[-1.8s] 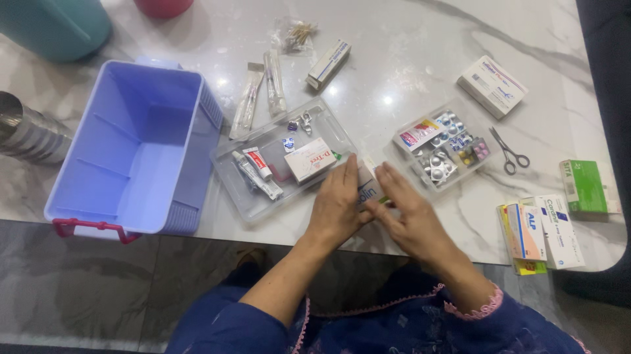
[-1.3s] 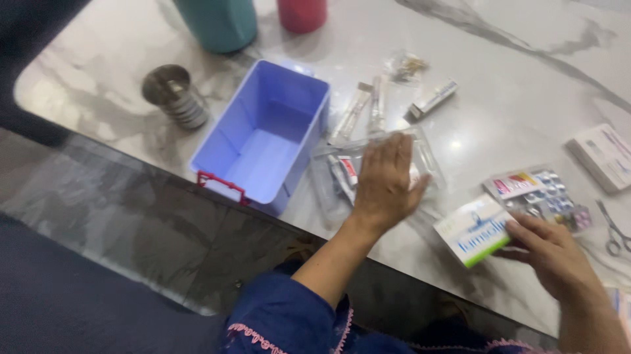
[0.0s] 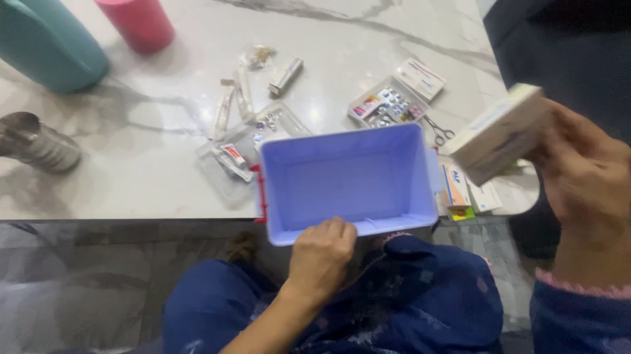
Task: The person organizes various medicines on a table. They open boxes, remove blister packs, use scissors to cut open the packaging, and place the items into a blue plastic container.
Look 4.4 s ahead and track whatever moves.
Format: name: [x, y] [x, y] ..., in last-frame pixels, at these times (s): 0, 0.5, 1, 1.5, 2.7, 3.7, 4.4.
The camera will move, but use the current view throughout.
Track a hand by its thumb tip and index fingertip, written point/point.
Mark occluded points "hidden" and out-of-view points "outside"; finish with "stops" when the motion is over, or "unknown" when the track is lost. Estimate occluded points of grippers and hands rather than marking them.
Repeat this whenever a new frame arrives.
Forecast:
blue plastic container with red latch: [347, 184] [356, 186] [344, 179] [355, 173] [349, 176] stops
white and green Tamsolin box: [498, 133] [382, 195] [376, 194] [378, 187] stops
white medicine box with red and blue stripes: [420, 79] [420, 79] [420, 79] [420, 79] [335, 180] [322, 195] [318, 193]
left hand: [344, 243]/[344, 238] [361, 232]/[351, 222] [286, 155]/[285, 142] [292, 148]/[291, 140] stops
right hand: [548, 126]/[536, 104] [392, 170]/[373, 166] [390, 184]/[387, 184] [427, 82]/[421, 73] [339, 216]/[359, 161] [340, 198]/[341, 199] [335, 183]/[338, 179]

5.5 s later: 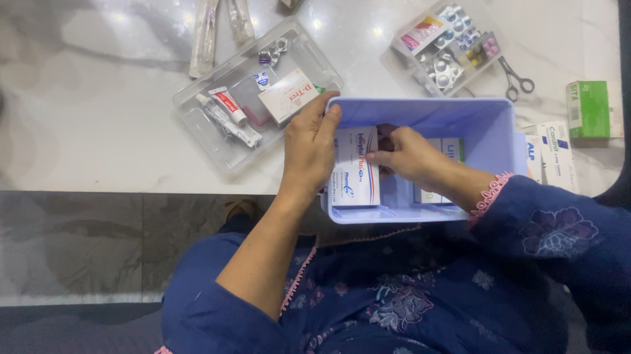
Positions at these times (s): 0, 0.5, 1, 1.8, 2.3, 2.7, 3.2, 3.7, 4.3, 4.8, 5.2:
white and green Tamsolin box: [440, 167] [440, 167] [438, 173] [362, 171] [359, 169] [364, 163] [349, 172] [349, 172] [349, 172] hidden hidden
green medicine box: [594, 109] [594, 109] [594, 109] [594, 109] [594, 109] [594, 109] [594, 109] [582, 104] [381, 167] [360, 170] [360, 170]
right hand: [368, 157]/[361, 145] [374, 161]/[386, 163] [452, 164]/[449, 143] [371, 159]/[386, 133] [364, 173]/[383, 150] [377, 169]/[388, 146] [426, 136]/[435, 110] [564, 128]/[611, 116] [364, 198]/[401, 140] [374, 178]/[396, 125] [562, 178]/[598, 141]

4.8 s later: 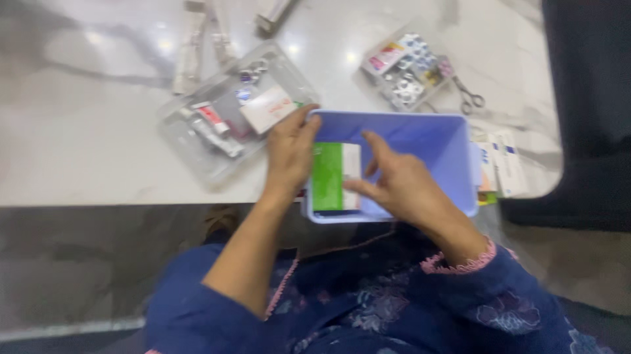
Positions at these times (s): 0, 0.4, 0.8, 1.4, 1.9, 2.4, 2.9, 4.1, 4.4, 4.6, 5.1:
white Cardnit box: [507, 162] [507, 162] [522, 153] [427, 148] [400, 165] [389, 172] [380, 170] [382, 173] [382, 173] [382, 173] hidden
white and orange ALP box: [485, 166] [485, 166] [485, 166] [485, 166] [485, 166] [485, 166] [485, 166] [507, 141] [435, 149] [390, 153] [402, 142]
yellow Eziday box: [486, 198] [486, 198] [486, 198] [486, 198] [486, 198] [486, 198] [486, 198] [492, 157] [434, 178] [411, 188] [373, 135]
right hand: [350, 182]/[367, 133] [515, 177]/[541, 143] [519, 174]/[547, 148] [426, 192]/[440, 118] [405, 191]/[422, 130] [387, 182]/[406, 147] [382, 180]/[402, 160] [483, 158]/[515, 139] [429, 176]/[439, 146] [390, 172]/[410, 149] [391, 156]/[421, 147]

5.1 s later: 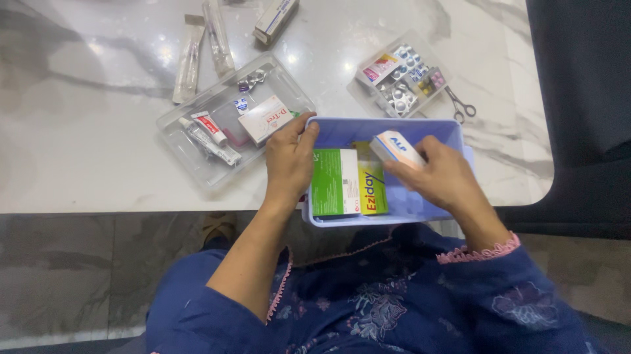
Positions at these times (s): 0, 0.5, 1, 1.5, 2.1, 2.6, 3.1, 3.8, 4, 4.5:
blue plastic container with red latch: [386, 171] [387, 173] [387, 173] [387, 174] [388, 172] [398, 164] stops
white and orange ALP box: [398, 151] [376, 185] [375, 186] [372, 186] [381, 172] stops
clear divided tray of blister packs: [402, 77] [402, 77] [402, 77] [402, 77] [402, 77] [416, 77] [406, 62] [401, 162] [379, 166] [381, 167]
left hand: [314, 124]/[313, 114] [314, 124]/[313, 114] [314, 125]/[313, 115] [313, 127]/[313, 116] [311, 118]/[298, 107] [278, 115]/[281, 110] [287, 118]/[290, 121] [312, 115]/[314, 130] [316, 115]/[317, 127] [315, 126]/[314, 126]
right hand: [388, 165]/[418, 157] [370, 192]/[390, 186] [383, 192]/[388, 193] [380, 214]/[387, 185] [444, 140]/[440, 123] [451, 78]/[441, 72] [447, 81]/[451, 84] [441, 214]/[419, 194] [411, 225]/[401, 211] [410, 229]/[400, 212]

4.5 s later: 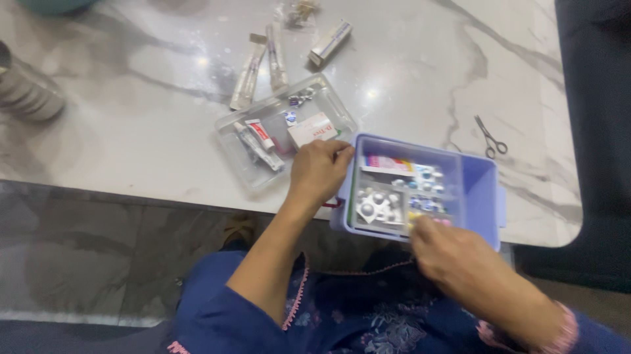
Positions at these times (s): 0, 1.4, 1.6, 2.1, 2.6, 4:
blue plastic container with red latch: [422, 194] [389, 179] [389, 179] [389, 179] [389, 179] [422, 186]
clear divided tray of blister packs: [409, 192] [406, 66] stops
white D-Tres box: [313, 131] [313, 131] [307, 123] [312, 128] [319, 132] [379, 147]
left hand: [351, 148]/[349, 148] [296, 132]/[294, 141] [296, 129]/[293, 141] [303, 140]/[299, 146] [304, 149]/[307, 151] [354, 163]/[356, 127]
right hand: [430, 253]/[421, 237] [326, 125]/[301, 101] [331, 129]/[306, 108] [334, 136]/[319, 115] [341, 138]/[333, 118] [402, 162]/[395, 152]

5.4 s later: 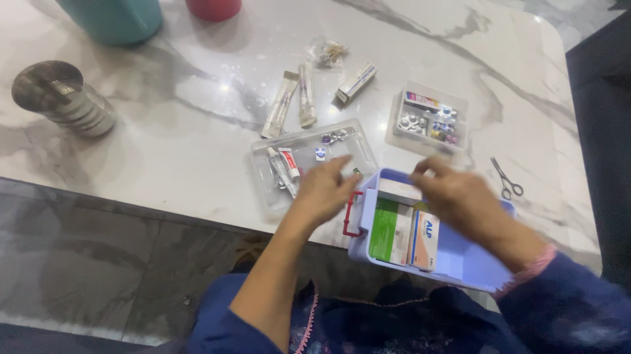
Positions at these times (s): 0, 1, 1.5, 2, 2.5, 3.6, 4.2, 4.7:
blue plastic container with red latch: [434, 229] [434, 229] [434, 229] [434, 229] [434, 229] [436, 225] [438, 225] [450, 226]
wrapped syringes: [293, 100] [293, 100] [289, 107] [334, 24] [533, 220] [459, 234] [444, 230] [452, 228]
left hand: [358, 175]/[350, 154] [313, 162]/[309, 166] [303, 161]/[302, 167] [309, 159]/[311, 165] [352, 167]/[344, 163] [380, 188]/[367, 191] [381, 192]/[368, 192] [388, 192]/[374, 195]
right hand: [419, 191]/[414, 182] [350, 84]/[338, 77] [303, 100]/[317, 100] [339, 44]/[342, 37] [524, 223]/[520, 216] [459, 230]/[458, 230] [446, 247]/[457, 243] [464, 242]/[464, 242]

